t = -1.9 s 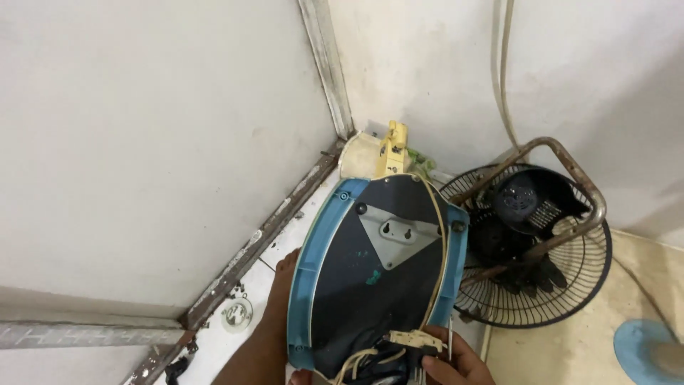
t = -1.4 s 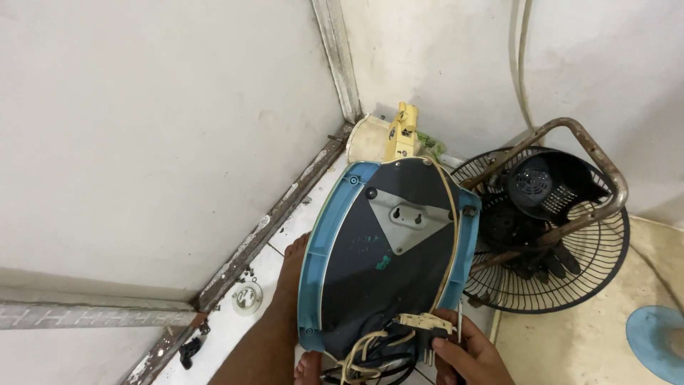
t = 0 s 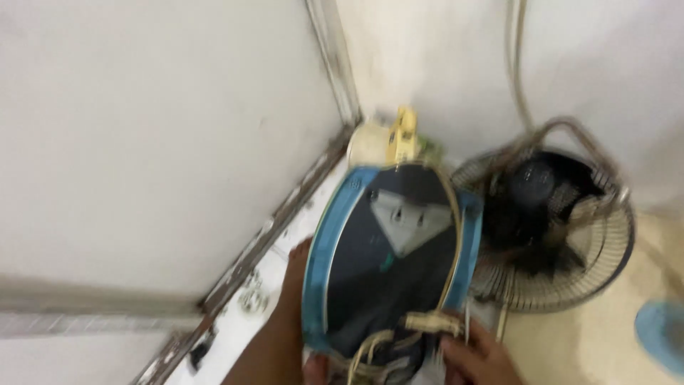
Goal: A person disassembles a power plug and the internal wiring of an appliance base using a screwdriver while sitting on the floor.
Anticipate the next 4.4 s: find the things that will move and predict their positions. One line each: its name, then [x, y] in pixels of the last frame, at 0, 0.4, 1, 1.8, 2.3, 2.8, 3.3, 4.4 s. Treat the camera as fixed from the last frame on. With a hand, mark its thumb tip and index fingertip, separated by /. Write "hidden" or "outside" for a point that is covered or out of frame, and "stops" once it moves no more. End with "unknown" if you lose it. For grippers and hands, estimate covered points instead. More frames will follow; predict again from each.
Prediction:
black-handled screwdriver: [467, 340] [443, 328] [444, 371] [411, 356] [411, 356] [414, 353] [416, 349] [416, 363]
black and cream power plug with bundled cord: [433, 326] [411, 338] [405, 335] [383, 318] [381, 318] [382, 320] [383, 319] [388, 326]
cream plastic plug cover: [432, 321] [409, 333] [399, 331] [380, 310] [378, 311] [380, 312] [379, 312] [384, 319]
left hand: [328, 262]/[325, 240] outside/[414, 362] [406, 361]/[419, 319] [379, 333]/[385, 303] [381, 334]/[386, 302] [384, 334]/[386, 304] [384, 336]/[388, 304] [388, 341]/[391, 309]
right hand: [450, 347]/[443, 317] [422, 353]/[425, 324] [430, 360]/[427, 324] [417, 369]/[403, 332] [417, 370]/[404, 333] [415, 369]/[406, 330] [414, 363]/[423, 326] [422, 351]/[408, 344]

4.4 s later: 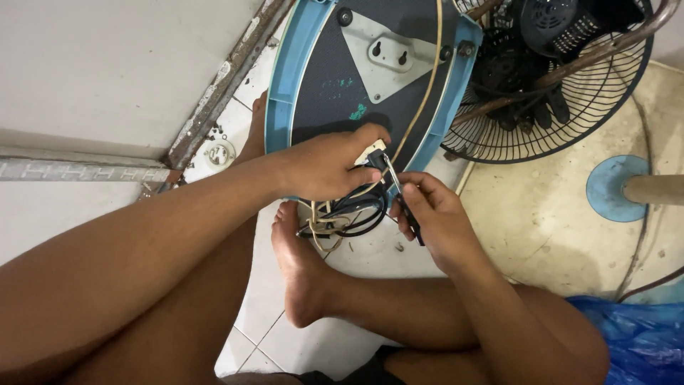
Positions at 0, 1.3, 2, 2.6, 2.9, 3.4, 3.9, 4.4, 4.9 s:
black-handled screwdriver: [402, 197] [440, 182] [411, 218] [405, 212] [418, 206] [417, 176] [401, 199] [402, 199] [406, 196]
black and cream power plug with bundled cord: [374, 158] [399, 180] [320, 125] [311, 124] [311, 122] [356, 132] [369, 132] [378, 140] [390, 140]
cream plastic plug cover: [370, 151] [393, 173] [310, 120] [300, 120] [301, 119] [347, 124] [360, 124] [370, 132] [383, 130]
left hand: [373, 172]/[379, 142] [406, 195]/[408, 161] [323, 141]/[328, 108] [311, 144]/[320, 109] [312, 146]/[318, 106] [353, 130]/[365, 120] [367, 127]/[380, 126] [377, 140]/[388, 129] [388, 139]/[397, 122]
right hand: [409, 185]/[395, 180] [419, 185]/[416, 186] [409, 219]/[412, 217] [412, 219]/[414, 214] [416, 209]/[420, 209] [419, 196]/[409, 162] [401, 218]/[384, 181] [402, 217]/[386, 184] [414, 201]/[399, 189]

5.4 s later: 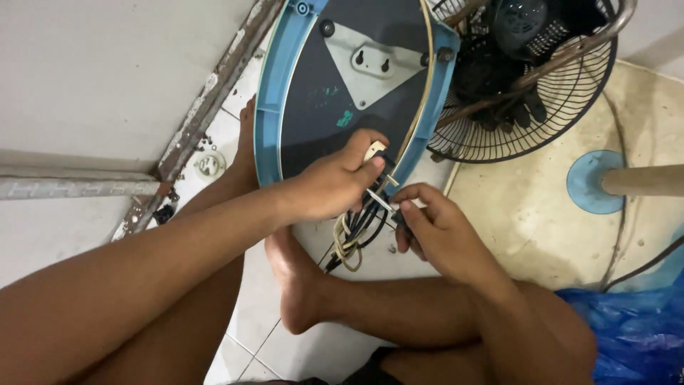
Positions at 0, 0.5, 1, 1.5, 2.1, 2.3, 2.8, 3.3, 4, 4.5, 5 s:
black-handled screwdriver: [393, 213] [393, 211] [391, 207] [392, 208] [392, 206] [389, 205] [391, 207] [389, 206] [394, 208] [394, 209] [419, 201]
right hand: [409, 203]/[393, 202] [417, 197]/[400, 199] [412, 199]/[401, 195] [418, 194]/[400, 196] [395, 217]/[407, 189] [399, 208]/[401, 193] [413, 196]/[398, 192] [399, 207]/[396, 177] [410, 195]/[392, 184] [398, 211]/[390, 187] [398, 204]/[390, 197]

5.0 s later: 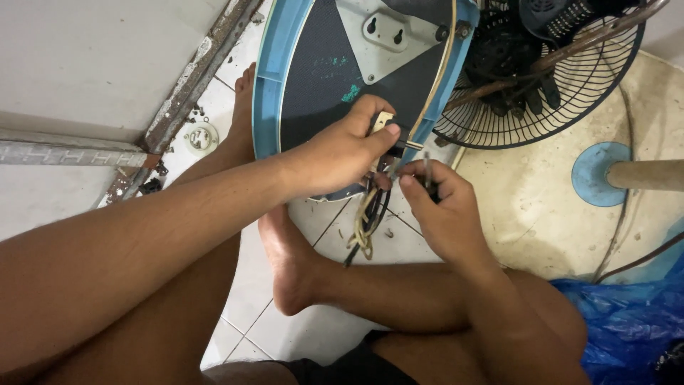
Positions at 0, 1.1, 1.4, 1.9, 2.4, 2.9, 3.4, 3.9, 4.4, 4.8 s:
black and cream power plug with bundled cord: [389, 133] [411, 151] [412, 151] [411, 150] [412, 150] [413, 152] [414, 152] [414, 153] [417, 152] [421, 150]
cream plastic plug cover: [381, 124] [399, 142] [402, 143] [401, 141] [400, 142] [401, 144] [402, 144] [404, 144] [406, 143] [410, 141]
left hand: [389, 127]/[391, 117] [408, 148]/[402, 131] [410, 151]/[402, 132] [410, 148]/[404, 130] [409, 149]/[404, 129] [408, 152]/[404, 134] [416, 154]/[408, 131] [417, 154]/[409, 132] [417, 155]/[412, 132] [423, 153]/[414, 127]
right hand: [407, 184]/[399, 175] [404, 177]/[402, 189] [399, 179]/[402, 192] [405, 176]/[402, 192] [402, 178]/[401, 187] [398, 178]/[399, 194] [397, 178]/[398, 186] [401, 180]/[406, 191] [398, 177]/[406, 193] [403, 175]/[402, 184]

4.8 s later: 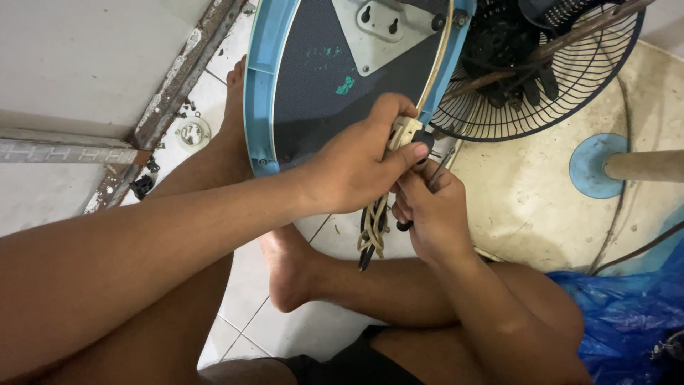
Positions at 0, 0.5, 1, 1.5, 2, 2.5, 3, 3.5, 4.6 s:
black-handled screwdriver: [432, 182] [433, 178] [433, 179] [434, 177] [428, 184] [441, 185] [402, 186] [390, 185] [427, 167]
black and cream power plug with bundled cord: [418, 139] [418, 137] [420, 139] [419, 135] [419, 138] [433, 128] [355, 91] [341, 84] [367, 122]
cream plastic plug cover: [406, 130] [406, 128] [408, 129] [405, 128] [407, 130] [416, 119] [347, 82] [333, 78] [361, 106]
left hand: [420, 143]/[411, 115] [420, 140]/[414, 112] [422, 144]/[415, 111] [420, 140]/[415, 111] [420, 145]/[413, 113] [427, 144]/[424, 94] [358, 89]/[360, 65] [347, 89]/[349, 58] [370, 114]/[378, 88]
right hand: [399, 166]/[398, 175] [406, 162]/[402, 179] [398, 161]/[402, 181] [405, 162]/[408, 178] [398, 162]/[401, 180] [414, 164]/[411, 169] [396, 192]/[402, 194] [392, 198]/[396, 197] [408, 169]/[408, 139]

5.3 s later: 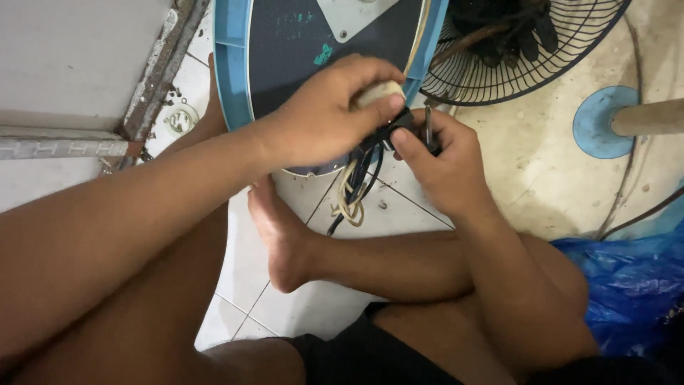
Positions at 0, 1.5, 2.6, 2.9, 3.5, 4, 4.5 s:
black-handled screwdriver: [430, 134] [418, 140] [426, 135] [430, 132] [438, 123] [431, 116] [394, 136]
black and cream power plug with bundled cord: [393, 118] [382, 113] [396, 118] [401, 119] [409, 115] [388, 89] [343, 47]
cream plastic plug cover: [377, 95] [334, 126] [327, 183] [327, 183] [327, 183] [327, 183] hidden
left hand: [391, 106]/[399, 82] [315, 105]/[330, 85] [377, 152]/[377, 100] [388, 155]/[381, 104] [385, 136]/[388, 96] [380, 88]/[391, 66] [335, 50]/[338, 22]
right hand: [401, 140]/[398, 130] [402, 132]/[393, 115] [408, 129]/[403, 90] [405, 132]/[408, 92] [410, 127]/[417, 87] [412, 134]/[421, 80] [392, 154]/[385, 119]

